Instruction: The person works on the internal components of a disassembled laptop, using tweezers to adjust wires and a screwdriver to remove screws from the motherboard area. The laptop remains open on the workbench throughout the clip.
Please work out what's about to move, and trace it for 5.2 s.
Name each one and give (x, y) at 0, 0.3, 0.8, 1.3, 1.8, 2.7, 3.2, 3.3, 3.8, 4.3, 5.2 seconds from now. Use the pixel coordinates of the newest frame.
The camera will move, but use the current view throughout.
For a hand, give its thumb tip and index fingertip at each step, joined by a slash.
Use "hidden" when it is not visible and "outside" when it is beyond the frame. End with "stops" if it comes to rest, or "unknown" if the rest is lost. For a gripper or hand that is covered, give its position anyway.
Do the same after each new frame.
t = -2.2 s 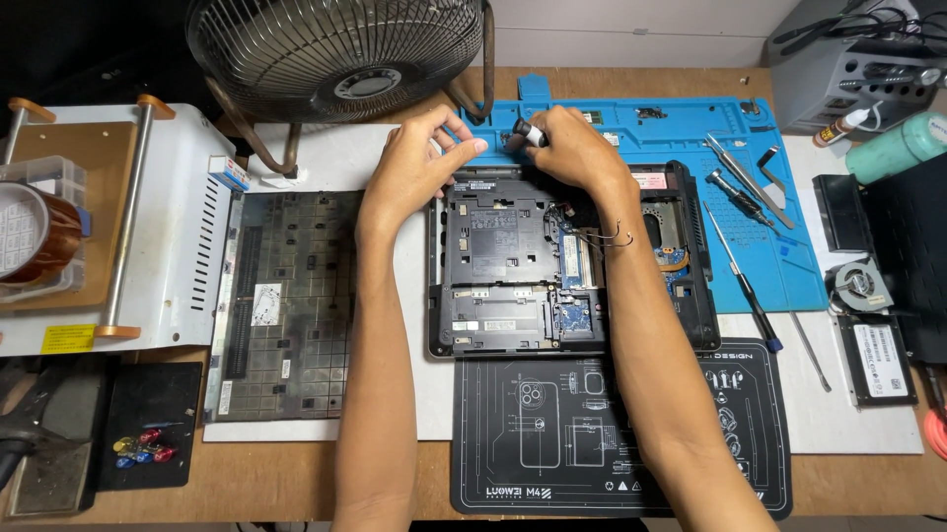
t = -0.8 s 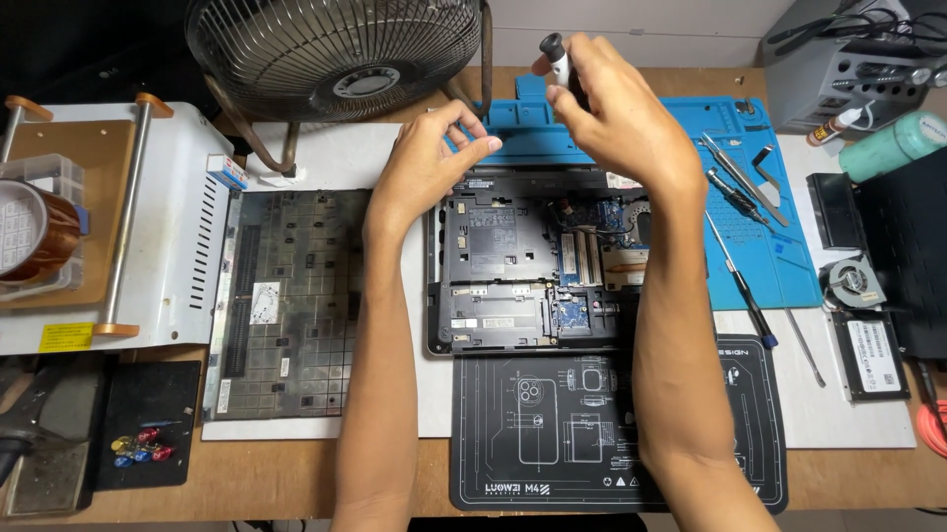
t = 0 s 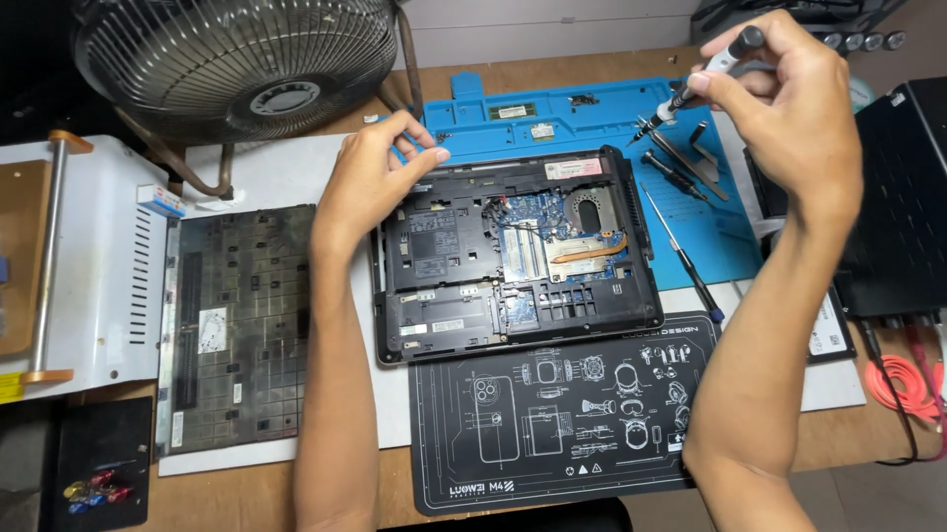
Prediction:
black and white screwdriver: (698, 81) (678, 92) (665, 100) (673, 94) (667, 99) (661, 101) (663, 106) (666, 102) (660, 101) stops
left hand: (446, 154)/(430, 157) (440, 158)/(426, 162) (438, 153)/(423, 157) (439, 154)/(424, 158) (440, 157)/(425, 160) (461, 166)/(445, 166) (469, 169)/(454, 168) (468, 170)/(452, 168) (467, 170)/(450, 169) (478, 173)/(460, 173) (508, 189)/(492, 186)
right hand: (693, 80)/(707, 58) (675, 88)/(680, 72) (650, 99)/(681, 88) (663, 88)/(682, 76) (653, 97)/(690, 85) (657, 95)/(676, 60) (654, 97)/(665, 73) (661, 96)/(670, 65) (655, 95)/(659, 75) (657, 98)/(663, 77) (654, 106)/(665, 79)

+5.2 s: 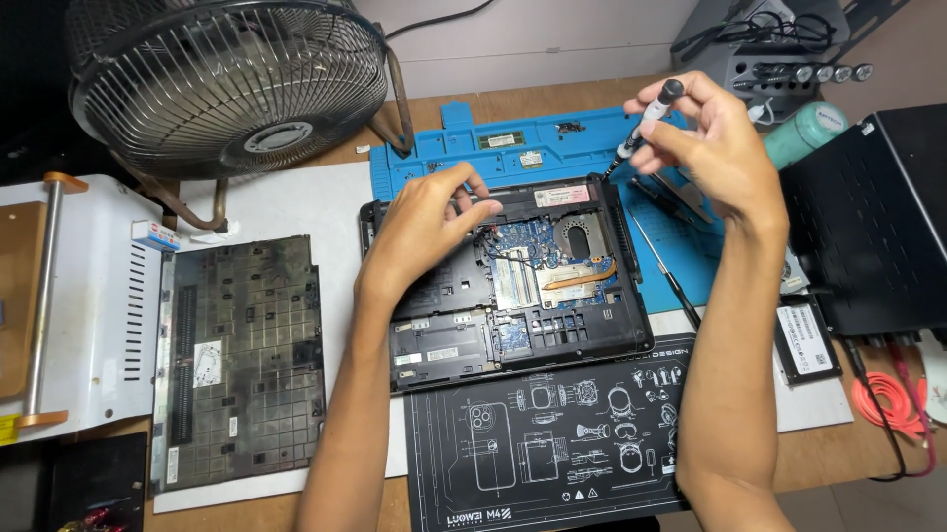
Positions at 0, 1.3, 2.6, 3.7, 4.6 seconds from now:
black and white screwdriver: (642, 129) (635, 125) (632, 120) (642, 107) (543, 124)
left hand: (497, 209)/(481, 206) (476, 241)/(464, 218) (475, 216)/(479, 212) (498, 204)/(499, 197) (498, 186)/(497, 148)
right hand: (637, 128)/(646, 102) (618, 122)/(631, 105) (628, 118)/(634, 92) (645, 98)/(646, 76) (549, 123)/(553, 103)

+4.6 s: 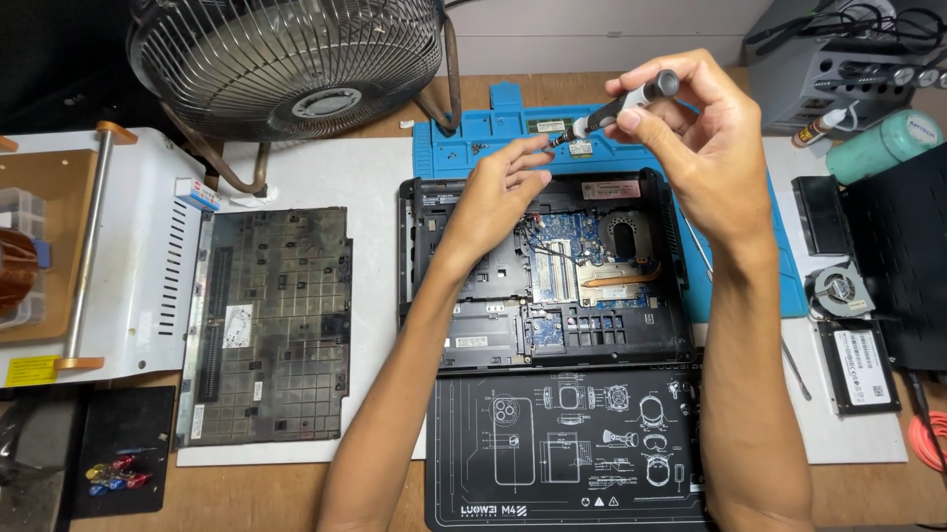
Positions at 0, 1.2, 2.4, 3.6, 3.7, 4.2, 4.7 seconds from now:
black and white screwdriver: (614, 111) (690, 106) (687, 98) (643, 155) (644, 155) (649, 155) (653, 157)
black laptop with exposed motherboard: (545, 272) (545, 272) (545, 272) (545, 272) (545, 272) (520, 256) (511, 261)
left hand: (549, 174)/(551, 136) (521, 161)/(532, 130) outside (523, 395)/(525, 361) (519, 394)/(524, 361) (503, 351)/(476, 357) (501, 328)/(487, 325)
right hand: (620, 110)/(628, 90) (688, 106)/(695, 87) (677, 89)/(673, 67) (617, 168)/(619, 169) (619, 167)/(619, 167) (621, 166)/(617, 162) (622, 168)/(621, 175)

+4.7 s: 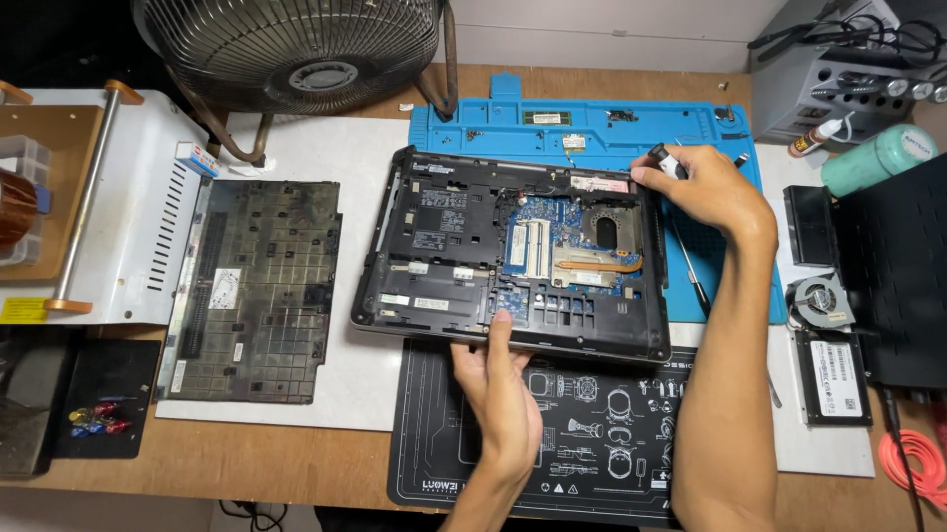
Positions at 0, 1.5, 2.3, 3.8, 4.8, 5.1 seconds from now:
black and white screwdriver: (667, 163) (684, 165) (664, 174) (678, 123) (704, 135) (701, 134)
black laptop with exposed motherboard: (516, 253) (518, 262) (488, 251) (503, 250) (517, 242) (517, 242)
left hand: (502, 320)/(489, 317) (503, 182)/(490, 173) (512, 159)/(541, 142) (544, 165)/(515, 172) (687, 175)/(695, 155) (679, 176)/(692, 161)
right hand: (635, 171)/(635, 179) (640, 174)/(692, 195) (629, 185)/(643, 151) (660, 137)/(666, 143) (686, 133)/(690, 134) (682, 138)/(684, 141)

